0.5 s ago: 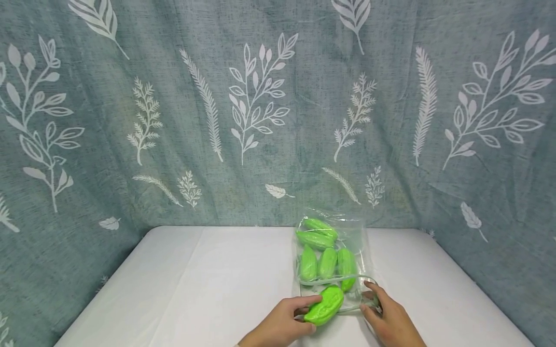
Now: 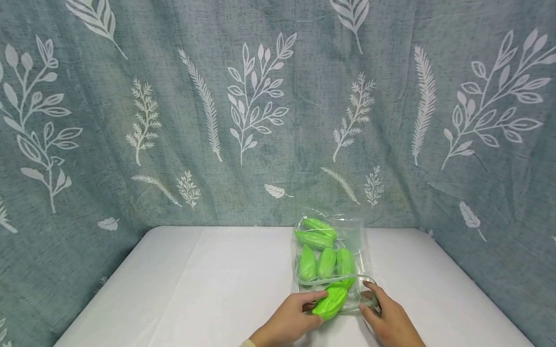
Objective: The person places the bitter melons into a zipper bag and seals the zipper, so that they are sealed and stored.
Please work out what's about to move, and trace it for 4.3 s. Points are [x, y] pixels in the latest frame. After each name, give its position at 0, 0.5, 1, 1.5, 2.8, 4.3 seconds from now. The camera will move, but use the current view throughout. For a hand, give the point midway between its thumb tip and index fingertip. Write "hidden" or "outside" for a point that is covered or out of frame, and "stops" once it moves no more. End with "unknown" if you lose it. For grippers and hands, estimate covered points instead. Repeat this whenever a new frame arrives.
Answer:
green bitter melon: [331, 303] [336, 302] [340, 301] [341, 298] [344, 296] [347, 292]
left hand: [332, 302] [337, 302] [342, 304] [344, 301] [344, 297] [346, 297]

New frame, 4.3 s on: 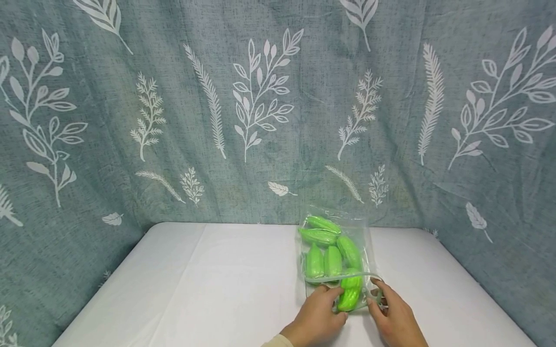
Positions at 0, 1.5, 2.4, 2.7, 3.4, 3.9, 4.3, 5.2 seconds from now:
green bitter melon: [351, 291] [351, 284] [351, 278] [350, 278] [347, 276] [348, 278] [349, 271] [349, 271]
left hand: [350, 297] [362, 318] [362, 312] [361, 313] [358, 310] [356, 309] [362, 316] [378, 304]
right hand: [372, 284] [371, 283] [371, 284] [370, 287] [379, 297] [383, 304] [385, 303] [388, 308]

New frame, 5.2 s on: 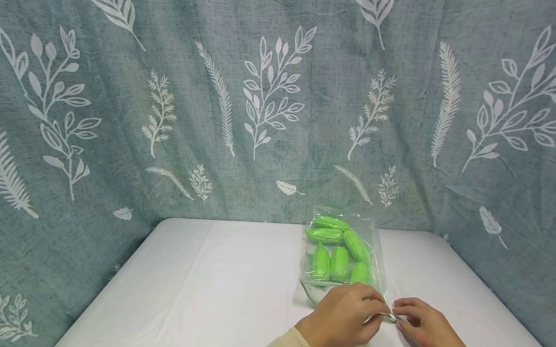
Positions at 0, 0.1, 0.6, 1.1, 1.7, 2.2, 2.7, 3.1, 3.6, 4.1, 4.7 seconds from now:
left hand: [388, 308] [388, 306] [391, 303] [392, 306] [385, 306] [381, 303] [382, 299] [379, 294] [380, 294] [390, 300] [395, 299]

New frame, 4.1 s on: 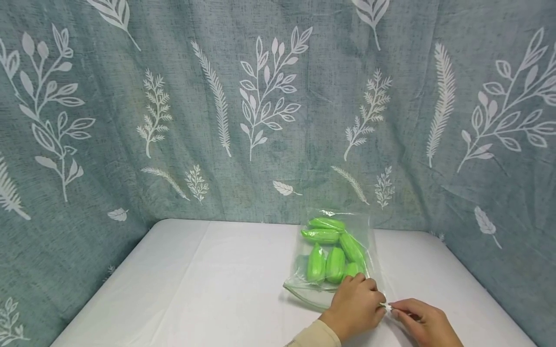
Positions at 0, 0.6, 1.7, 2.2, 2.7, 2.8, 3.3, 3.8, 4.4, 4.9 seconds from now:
left hand: [386, 300] [391, 299] [381, 295] [382, 295] [376, 292] [374, 291] [367, 290] [362, 291] [359, 293] [351, 293]

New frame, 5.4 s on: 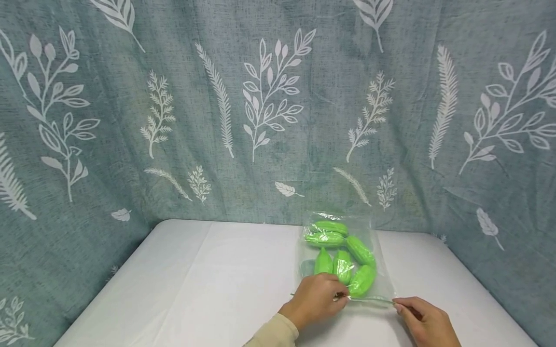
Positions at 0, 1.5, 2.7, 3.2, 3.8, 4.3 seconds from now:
left hand: [352, 293] [336, 292] [324, 285] [320, 282] [313, 282] [309, 282]

